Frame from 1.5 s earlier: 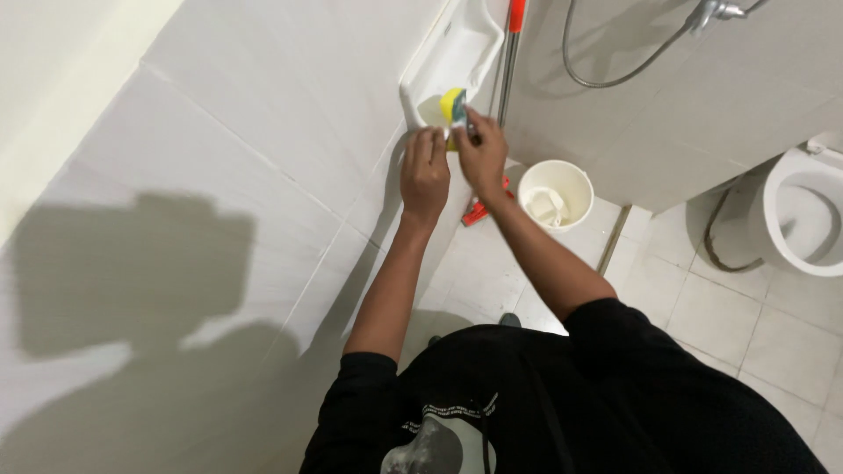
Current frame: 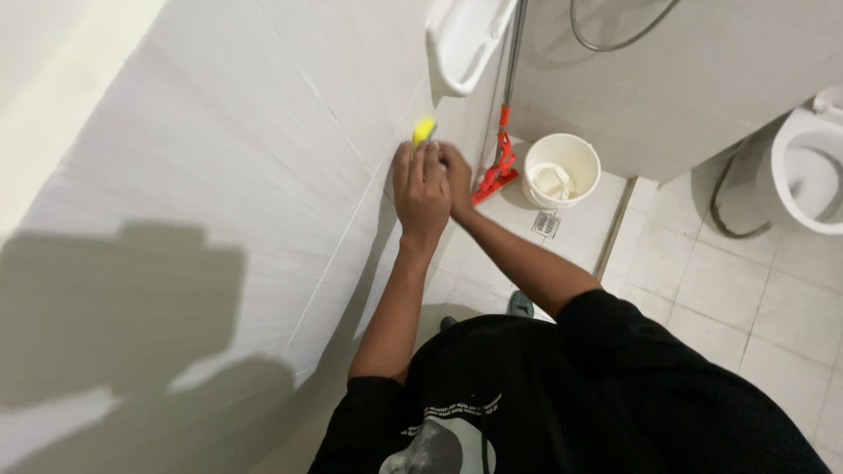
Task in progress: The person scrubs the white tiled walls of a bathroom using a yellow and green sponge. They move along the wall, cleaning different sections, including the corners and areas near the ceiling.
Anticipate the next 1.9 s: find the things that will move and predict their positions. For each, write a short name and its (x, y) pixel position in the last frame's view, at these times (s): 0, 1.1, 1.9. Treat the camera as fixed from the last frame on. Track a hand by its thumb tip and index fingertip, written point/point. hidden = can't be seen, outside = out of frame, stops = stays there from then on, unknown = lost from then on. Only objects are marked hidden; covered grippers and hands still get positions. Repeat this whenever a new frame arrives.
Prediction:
left hand: (433, 158)/(432, 141) (408, 167)/(413, 140) (398, 175)/(406, 142)
right hand: (427, 155)/(430, 142) (425, 141)/(440, 110) (426, 137)/(439, 105)

